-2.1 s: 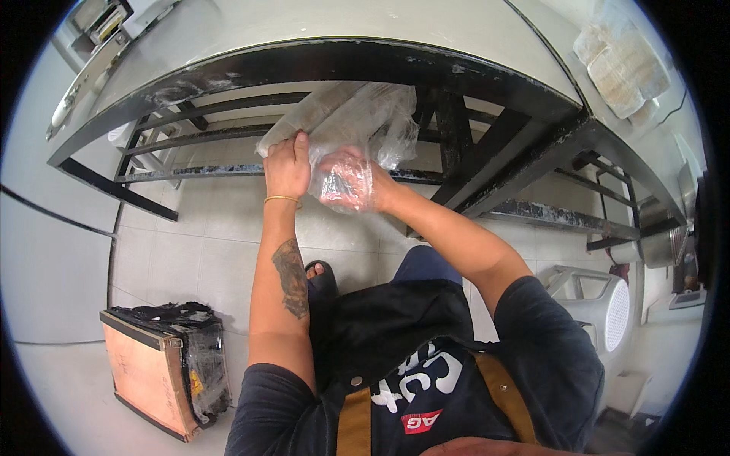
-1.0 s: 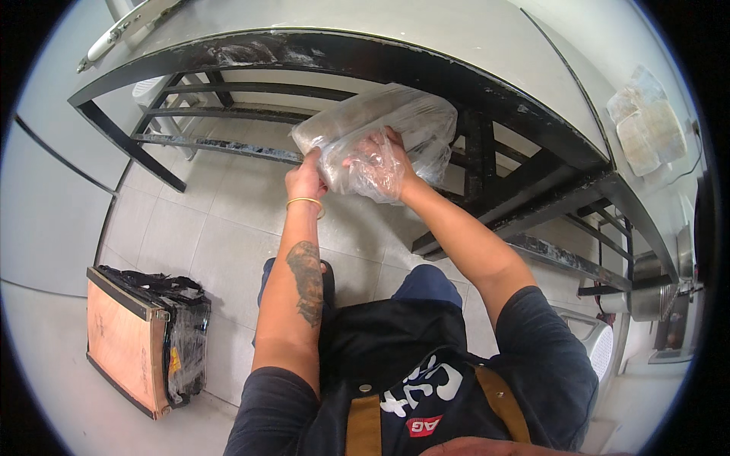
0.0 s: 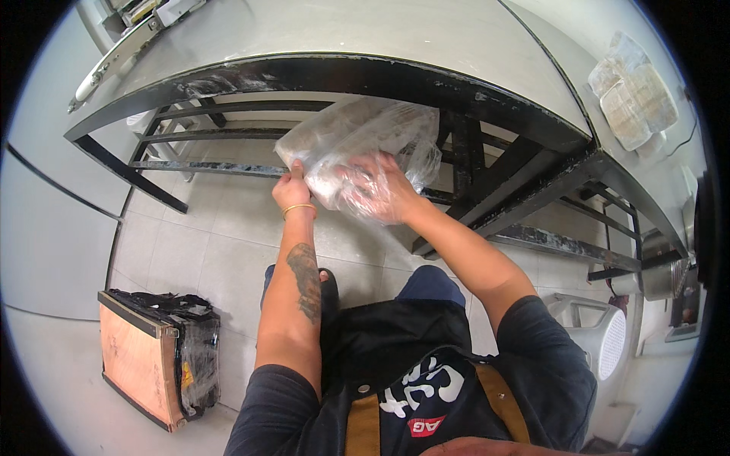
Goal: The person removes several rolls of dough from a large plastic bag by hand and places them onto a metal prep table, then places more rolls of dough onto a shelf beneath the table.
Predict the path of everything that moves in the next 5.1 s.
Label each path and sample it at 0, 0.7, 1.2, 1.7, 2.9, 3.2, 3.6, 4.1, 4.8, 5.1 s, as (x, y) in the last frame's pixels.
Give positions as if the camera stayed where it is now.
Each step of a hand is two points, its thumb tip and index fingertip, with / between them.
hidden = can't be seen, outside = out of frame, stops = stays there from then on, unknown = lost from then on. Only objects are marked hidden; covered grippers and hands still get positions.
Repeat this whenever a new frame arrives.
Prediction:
wrapped dough roll: hidden hidden hidden hidden (378, 167) (378, 167) (373, 165) (362, 160) stops
wrapped dough roll: hidden hidden (340, 209) (358, 208) (354, 202) (351, 202) (350, 202) (341, 197) stops
left hand: (298, 161)/(299, 167) (296, 165)/(304, 165) (286, 160)/(294, 163) (336, 185)/(343, 195) (331, 192)/(346, 183) (331, 196)/(344, 186) (328, 196)/(340, 184) (315, 191)/(329, 178) (315, 197)/(327, 183) (316, 198)/(328, 184)
right hand: (351, 202)/(343, 170) (330, 202)/(328, 163) (348, 226)/(335, 194) (369, 226)/(353, 186) (378, 210)/(387, 183) (377, 201)/(390, 171) (373, 187)/(383, 154) (363, 178)/(372, 157) (363, 194)/(356, 189) (365, 192)/(358, 188)

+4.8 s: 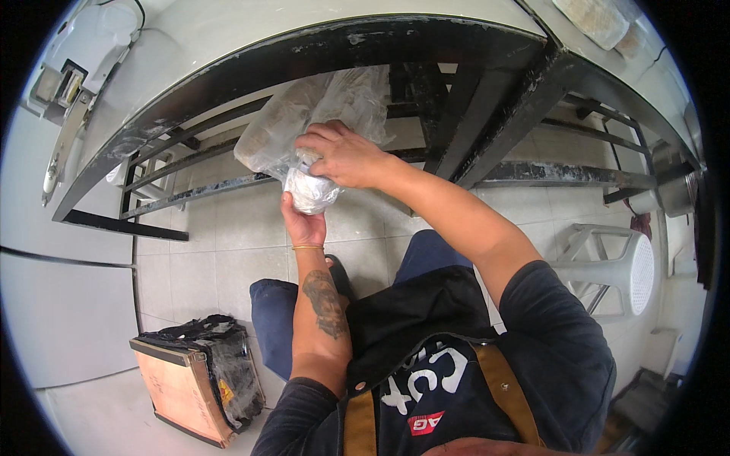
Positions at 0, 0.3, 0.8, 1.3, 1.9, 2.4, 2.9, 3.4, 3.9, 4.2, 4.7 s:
wrapped dough roll: (313, 150) (312, 148) (314, 149) (317, 150) (317, 151) (327, 151) (327, 151) (322, 150) (312, 166) (306, 165) (312, 171)
left hand: (284, 193)/(295, 175) (284, 194)/(296, 175) (311, 177)/(287, 176) (313, 185)/(288, 177) (318, 188)/(290, 174) (317, 189)/(299, 178) (318, 191)/(303, 179) (326, 189)/(305, 183) (329, 188)/(320, 175) (329, 183)/(315, 169) (339, 202)/(321, 171)
right hand: (325, 177)/(318, 174) (328, 175)/(320, 172) (326, 174)/(315, 167) (331, 176)/(319, 176) (339, 175)/(325, 177) (330, 217)/(319, 197) (326, 200)/(341, 179) (326, 181)/(326, 180) (322, 198)/(331, 179) (327, 190)/(347, 168) (324, 201)/(349, 164)

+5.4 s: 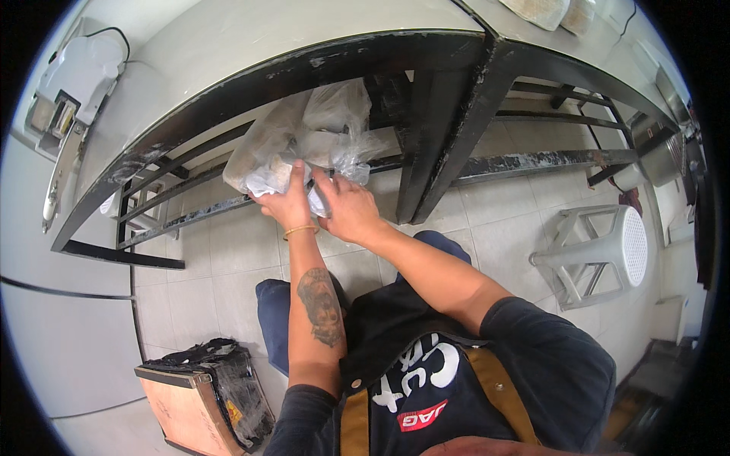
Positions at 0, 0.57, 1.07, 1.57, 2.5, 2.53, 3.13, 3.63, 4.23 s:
wrapped dough roll: (271, 178) (233, 187) (254, 185) (263, 191) (262, 194) (262, 194) (264, 182) (289, 157) hidden
wrapped dough roll: (318, 201) (322, 180) (321, 174) (331, 172) (343, 163) (344, 164) (339, 177) (336, 203) (296, 185)
left hand: (298, 165)/(260, 182) (210, 201)/(234, 169) (226, 194)/(253, 162) (228, 193)/(270, 160) (227, 195)/(270, 160) (227, 195)/(269, 160) (231, 192)/(252, 160) (253, 158)/(282, 136) (288, 156)/(263, 134)
right hand: (324, 218)/(321, 169) (326, 191)/(346, 152) (327, 181)/(344, 149) (332, 189)/(342, 154) (333, 194)/(360, 160) (334, 193)/(361, 160) (336, 182)/(354, 155) (328, 223)/(348, 182) (294, 203)/(302, 163)

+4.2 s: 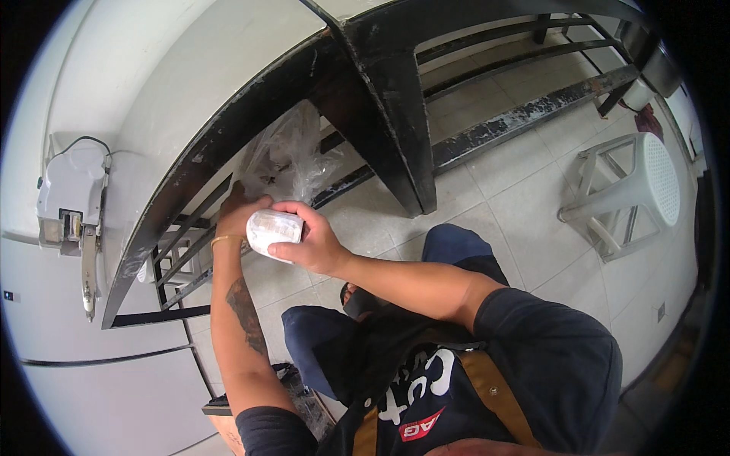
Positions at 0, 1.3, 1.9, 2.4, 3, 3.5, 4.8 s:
wrapped dough roll: (274, 233) (327, 195) (337, 197) (348, 196) (351, 205) (370, 212) (322, 204)
wrapped dough roll: hidden (289, 188) (289, 178) (219, 181) (250, 151) (237, 165) (237, 165)
left hand: (270, 199)/(244, 184) (258, 134)/(251, 122) (307, 176)/(281, 168) (211, 167)/(198, 159) (255, 152)/(229, 144) (272, 206)/(272, 205) (289, 201)/(303, 192)
right hand: (275, 250)/(274, 209) (337, 183)/(335, 166) (344, 189)/(342, 173) (353, 190)/(352, 175) (353, 200)/(356, 182) (382, 198)/(372, 189) (314, 212)/(318, 183)

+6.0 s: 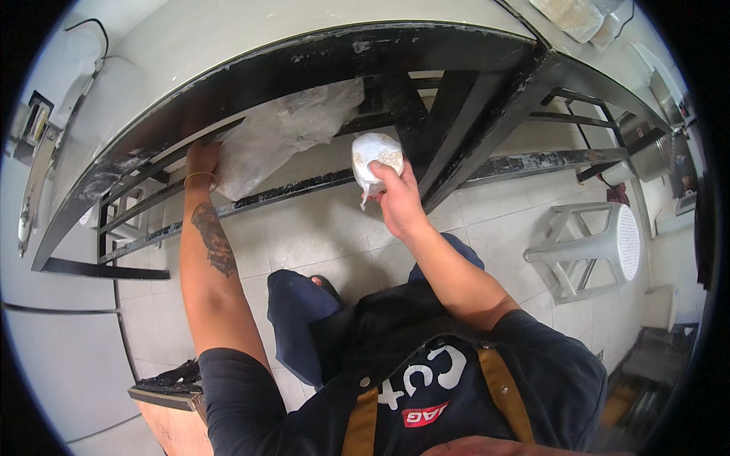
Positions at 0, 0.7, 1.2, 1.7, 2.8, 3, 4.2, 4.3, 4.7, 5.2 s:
large clear plastic bag: (279, 131) (281, 130) (277, 135) (286, 133) (312, 134) stops
wrapped dough roll: (376, 160) (355, 147) (350, 95) (370, 130) (330, 110) (341, 109) hidden hidden hidden hidden
left hand: (216, 142)/(207, 139) (231, 123)/(231, 115) (226, 107)/(225, 96) (261, 86)/(259, 74) (277, 90)/(263, 81) (278, 98)/(270, 84) (283, 84)/(281, 78) (285, 82)/(281, 74) unknown
right hand: (375, 162)/(379, 149) (359, 153)/(371, 133) (357, 93)/(363, 74) (378, 129)/(374, 119) (327, 103)/(347, 92) (342, 105)/(355, 94) (394, 50)/(379, 39) (390, 40)/(376, 28) (366, 42)/(355, 31) (346, 53)/(352, 42)

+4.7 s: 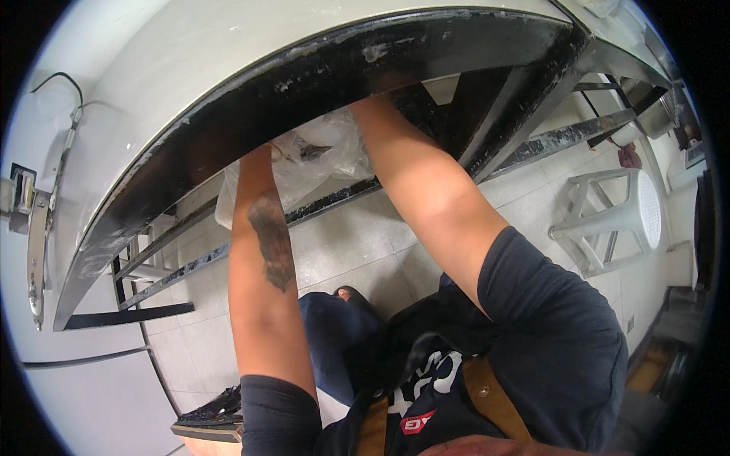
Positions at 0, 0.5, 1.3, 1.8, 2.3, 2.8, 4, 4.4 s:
right hand: (359, 37)/(344, 27) (339, 52)/(342, 39) (417, 60)/(421, 57) (399, 70)/(424, 69) (285, 130)/(294, 89) (304, 109)/(331, 70) (319, 86)/(348, 49) (297, 119)/(308, 71)

